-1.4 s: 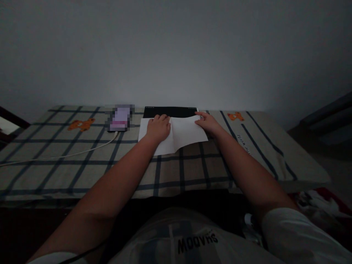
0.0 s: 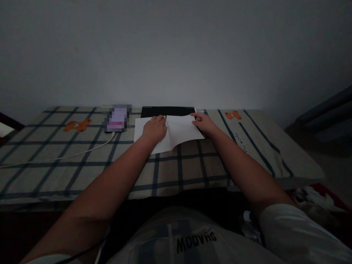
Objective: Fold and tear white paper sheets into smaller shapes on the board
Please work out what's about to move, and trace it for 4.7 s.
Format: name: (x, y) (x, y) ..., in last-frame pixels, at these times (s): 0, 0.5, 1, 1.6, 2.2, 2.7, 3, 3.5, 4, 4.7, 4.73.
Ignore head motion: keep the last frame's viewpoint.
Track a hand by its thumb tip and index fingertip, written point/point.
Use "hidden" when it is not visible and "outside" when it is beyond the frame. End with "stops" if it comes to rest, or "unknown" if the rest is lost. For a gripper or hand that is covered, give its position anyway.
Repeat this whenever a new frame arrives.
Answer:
white paper piece: (151, 135) (152, 135) (150, 130) (151, 130) (150, 131) (150, 127) stops

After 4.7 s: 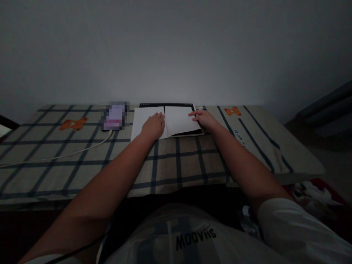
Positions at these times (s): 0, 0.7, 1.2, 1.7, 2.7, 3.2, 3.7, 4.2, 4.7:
white paper piece: (180, 120) (182, 118) (182, 112) (177, 111) (177, 114) (184, 117) (183, 117) (183, 116) (183, 113)
white paper piece: (149, 122) (149, 122) (150, 121) (150, 121) (150, 121) (151, 121) (150, 120) (149, 118) (129, 115)
left hand: (163, 121)/(165, 116) (165, 122)/(164, 116) (167, 121)/(168, 117) (163, 114)/(162, 115) (161, 115)/(160, 118) (162, 134)/(161, 126) (159, 133)/(158, 135) (153, 130)/(159, 124) (137, 132)/(145, 123)
right hand: (193, 121)/(188, 116) (195, 117)/(192, 111) (195, 113)/(193, 106) (190, 115)/(188, 106) (191, 117)/(187, 106) (192, 115)/(189, 111) (173, 135)/(174, 135) (173, 135)/(175, 134) (177, 125)/(176, 127)

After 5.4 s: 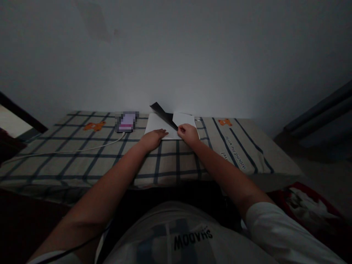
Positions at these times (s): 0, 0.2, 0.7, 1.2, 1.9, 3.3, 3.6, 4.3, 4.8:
white paper piece: (184, 122) (184, 122) (184, 124) (184, 124) (181, 127) (177, 124) (176, 122) (176, 127) (177, 127)
left hand: (162, 138)/(168, 134) (166, 138)/(168, 134) (167, 136)/(169, 132) (165, 138)/(167, 135) (166, 127)/(166, 125) (170, 130)/(172, 129) (174, 134)/(174, 129) (172, 127)/(174, 122) (176, 136)/(181, 130)
right hand: (179, 130)/(177, 131) (178, 131)/(177, 133) (173, 139)/(174, 138) (175, 134)/(174, 132) (176, 140)/(174, 138) (179, 135)/(177, 136) (182, 129)/(180, 131) (181, 127)/(182, 129) (185, 129)/(184, 125)

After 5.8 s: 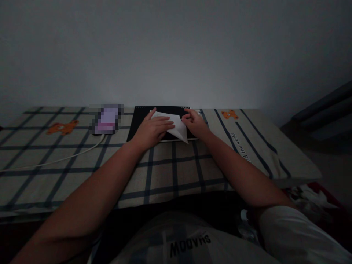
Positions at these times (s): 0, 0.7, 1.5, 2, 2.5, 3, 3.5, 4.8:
white paper piece: (171, 124) (172, 110) (168, 110) (165, 109) (170, 114) (168, 111) (169, 111) (166, 114)
left hand: (166, 132)/(176, 129) (155, 111)/(149, 94) (164, 116)/(164, 116) (167, 119)/(163, 115) (162, 113)/(162, 116) (161, 114)/(158, 120) (161, 113)/(155, 121) (159, 112)/(155, 119)
right hand: (182, 120)/(182, 110) (182, 118)/(183, 116) (178, 121)/(179, 121) (175, 120)/(176, 124) (175, 122)/(175, 122) (174, 122)/(174, 120) (175, 120)/(180, 128) (177, 117)/(179, 123)

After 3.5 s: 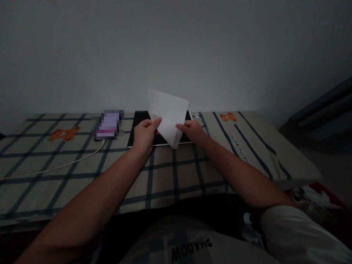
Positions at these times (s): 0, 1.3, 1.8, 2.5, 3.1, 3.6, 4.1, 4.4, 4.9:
left hand: (161, 118)/(155, 126) (159, 117)/(156, 123) (159, 117)/(154, 125) (159, 118)/(158, 121) (167, 123)/(165, 120) (161, 119)/(160, 120) (161, 119)/(159, 120) (155, 115)/(154, 120) (154, 115)/(152, 120)

